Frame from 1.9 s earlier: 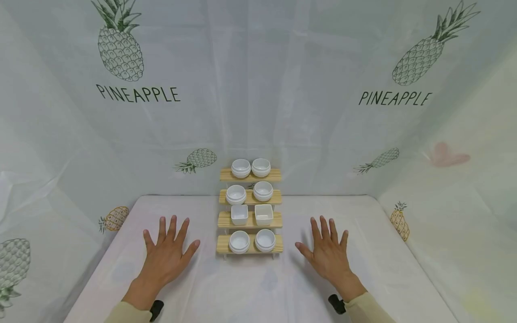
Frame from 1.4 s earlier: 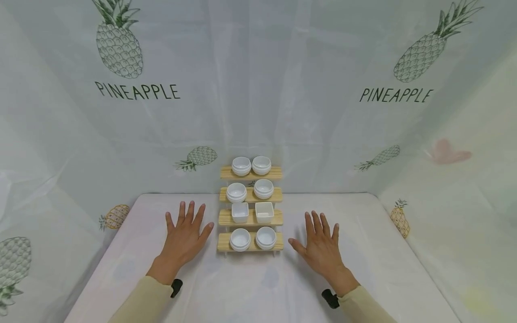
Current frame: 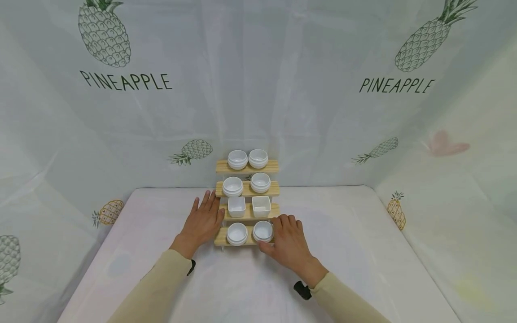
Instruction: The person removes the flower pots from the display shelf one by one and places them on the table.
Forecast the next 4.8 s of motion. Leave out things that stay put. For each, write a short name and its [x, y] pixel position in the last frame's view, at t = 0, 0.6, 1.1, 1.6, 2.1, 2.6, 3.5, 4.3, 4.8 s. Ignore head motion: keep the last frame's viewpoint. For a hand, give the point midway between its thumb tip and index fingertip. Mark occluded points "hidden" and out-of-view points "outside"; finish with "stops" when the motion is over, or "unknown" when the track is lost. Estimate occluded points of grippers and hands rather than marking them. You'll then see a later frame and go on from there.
round white flower pot: [263, 231] [266, 231] [294, 222] [296, 220] [294, 217] stops
right hand: [266, 237] [268, 236] [297, 229] [301, 225] [299, 223] [300, 221] [300, 221] [283, 224] [243, 240]

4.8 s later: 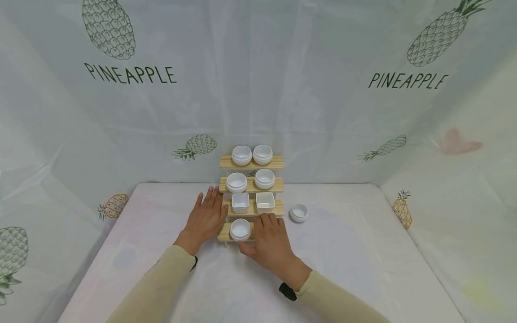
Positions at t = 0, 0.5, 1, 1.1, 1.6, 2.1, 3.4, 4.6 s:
round white flower pot: [240, 230] [240, 229] [240, 230] [241, 230] [257, 229] [287, 223] [318, 214] [318, 213]
right hand: [247, 236] [242, 233] [242, 232] [243, 233] [260, 234] [292, 229] [325, 221] [323, 215]

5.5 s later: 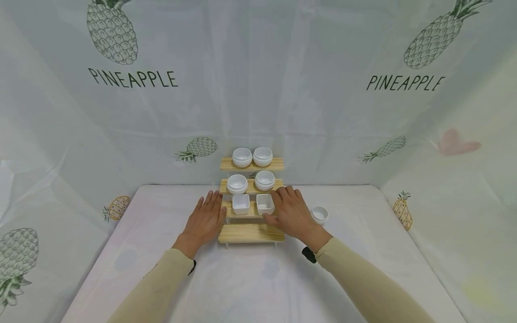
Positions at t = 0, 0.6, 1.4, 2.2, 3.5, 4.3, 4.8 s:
square white flower pot: [265, 204] [267, 209] [298, 213] [301, 234] hidden hidden hidden
right hand: [270, 207] [273, 212] [305, 218] [308, 238] [280, 213] [242, 206] [242, 205]

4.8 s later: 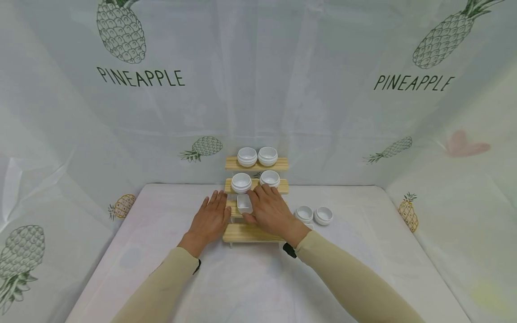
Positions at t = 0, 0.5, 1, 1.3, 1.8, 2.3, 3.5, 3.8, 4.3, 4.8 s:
square white flower pot: [245, 204] [245, 207] [252, 210] [260, 211] [276, 211] [306, 212] [327, 234] stops
right hand: [247, 205] [251, 209] [260, 214] [267, 214] [284, 214] [315, 216] [335, 236] [335, 236] [334, 232] [307, 203]

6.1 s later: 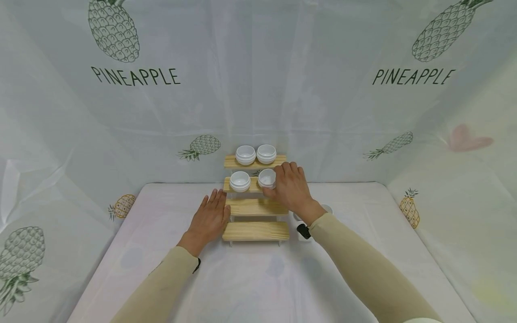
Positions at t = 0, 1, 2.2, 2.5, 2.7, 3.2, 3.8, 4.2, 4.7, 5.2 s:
round white flower pot: [267, 179] [275, 189] [300, 234] [303, 249] [304, 252] stops
right hand: [272, 182] [280, 192] [305, 240] [308, 254] [310, 258] [313, 260] [312, 257] [313, 256] [296, 227] [268, 193]

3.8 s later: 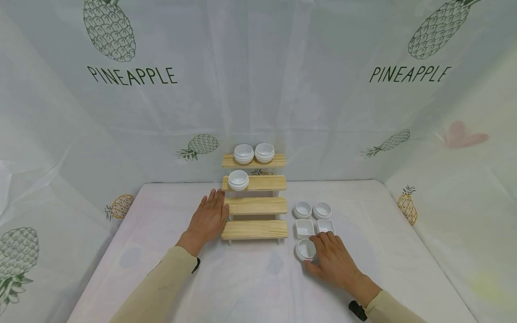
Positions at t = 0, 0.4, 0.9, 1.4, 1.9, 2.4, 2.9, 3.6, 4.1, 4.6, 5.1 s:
round white flower pot: [238, 180] [238, 180] [238, 180] [238, 180] [238, 180] [238, 180] [238, 180] [247, 181] [257, 184] [269, 189] [289, 201]
right hand: [311, 255] [312, 254] [295, 225] [266, 191] [249, 184] [241, 182] [242, 183] [250, 184] [261, 187] [273, 193] [295, 207]

